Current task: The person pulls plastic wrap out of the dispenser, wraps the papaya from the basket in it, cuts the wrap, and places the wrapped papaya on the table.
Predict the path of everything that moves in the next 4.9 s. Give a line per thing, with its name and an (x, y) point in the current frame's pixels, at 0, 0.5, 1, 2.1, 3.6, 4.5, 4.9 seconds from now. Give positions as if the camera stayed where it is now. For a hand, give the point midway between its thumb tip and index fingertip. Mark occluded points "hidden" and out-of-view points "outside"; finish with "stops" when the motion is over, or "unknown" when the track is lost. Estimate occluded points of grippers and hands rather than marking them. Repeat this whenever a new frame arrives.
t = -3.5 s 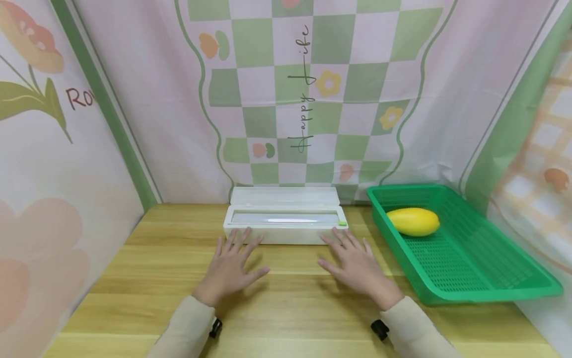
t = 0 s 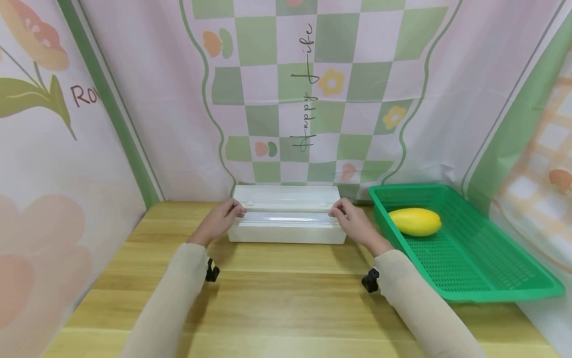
clear plastic wrap sheet: (288, 216) (288, 213) (288, 209) (287, 199) (288, 185) (289, 177) (289, 175)
left hand: (254, 209) (253, 203) (252, 196) (247, 180) (240, 152) (234, 133) (232, 131)
right hand: (344, 209) (346, 204) (348, 198) (351, 183) (361, 155) (366, 133) (369, 130)

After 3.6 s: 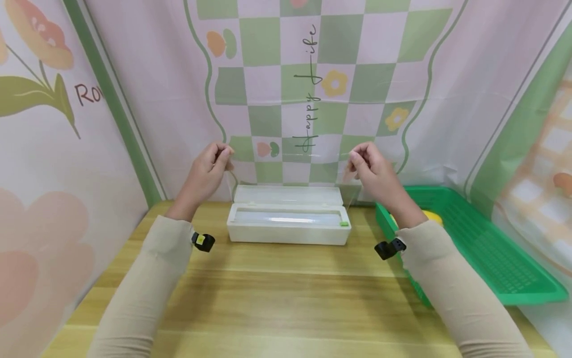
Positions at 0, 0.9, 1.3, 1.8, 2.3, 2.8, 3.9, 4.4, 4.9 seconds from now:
clear plastic wrap sheet: (290, 186) (291, 177) (291, 175) (291, 181) (291, 194) (289, 223) (288, 267) (287, 280) (287, 284)
left hand: (243, 152) (237, 133) (235, 131) (229, 147) (234, 165) (239, 203) (242, 291) (243, 311) (246, 311)
right hand: (363, 156) (369, 135) (372, 131) (377, 150) (373, 175) (369, 216) (357, 312) (355, 330) (347, 321)

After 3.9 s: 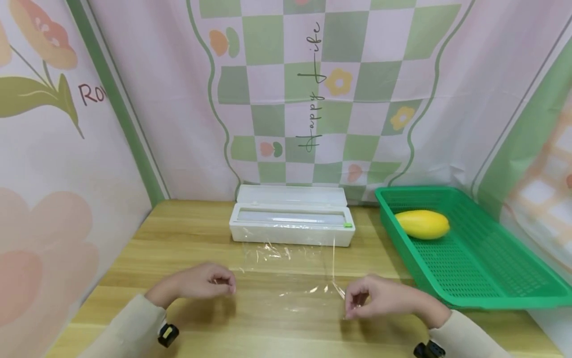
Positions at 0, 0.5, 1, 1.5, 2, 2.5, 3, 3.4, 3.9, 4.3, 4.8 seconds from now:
clear plastic wrap sheet: (290, 268) (290, 282) (290, 285) stops
left hand: (244, 292) (245, 312) (249, 313) (255, 299) stops
right hand: (361, 315) (359, 333) (350, 324) (346, 291) (348, 293) (348, 295) (351, 295) (353, 280) (395, 213) (422, 200) (436, 211)

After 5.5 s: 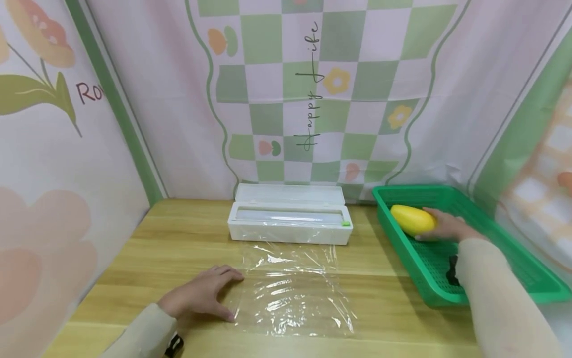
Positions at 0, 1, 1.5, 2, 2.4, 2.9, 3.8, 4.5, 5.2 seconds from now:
yellow papaya: (415, 221) (427, 220) (412, 212) (375, 219) (345, 234) (307, 262) (285, 282) stops
right hand: (433, 222) (448, 216) (431, 209) (393, 216) (363, 233) (327, 260) (303, 276) (304, 280) (322, 271)

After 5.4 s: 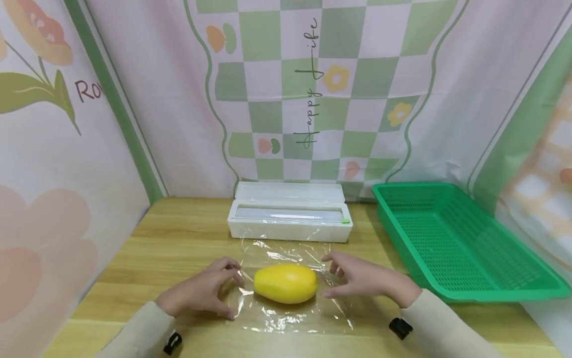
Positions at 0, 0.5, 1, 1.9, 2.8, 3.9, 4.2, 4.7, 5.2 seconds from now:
yellow papaya: (285, 283) (285, 283) (285, 283) (285, 283) (288, 266) (289, 256) stops
clear plastic wrap sheet: (290, 286) (290, 286) (289, 284) (289, 271) (288, 261) (289, 253) stops
left hand: (251, 301) (247, 325) (247, 322) (250, 292) (255, 257) (272, 245) (274, 245) (279, 247) (280, 247)
right hand: (335, 276) (355, 329) (357, 330) (354, 293) (348, 269) (346, 258) (346, 244) (319, 250) (317, 243)

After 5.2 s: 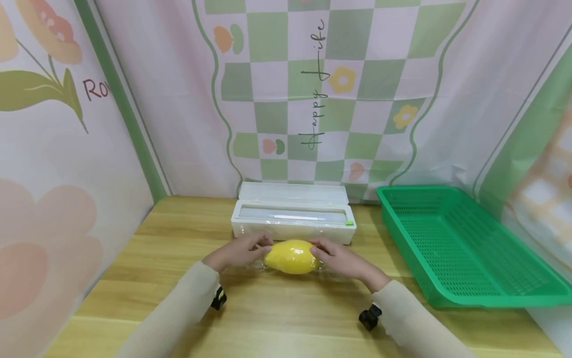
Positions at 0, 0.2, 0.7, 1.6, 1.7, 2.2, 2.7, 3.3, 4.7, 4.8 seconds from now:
yellow papaya: (292, 257) (292, 260) (292, 267) (293, 266) (293, 266) (294, 262) (296, 261) (295, 252) (295, 246) (295, 245)
left hand: (284, 247) (285, 249) (284, 256) (291, 257) (292, 259) (294, 265) (295, 258) (295, 252) (293, 245) (293, 244)
right hand: (321, 245) (322, 248) (323, 254) (320, 259) (319, 260) (317, 266) (321, 262) (322, 249) (323, 243) (323, 243)

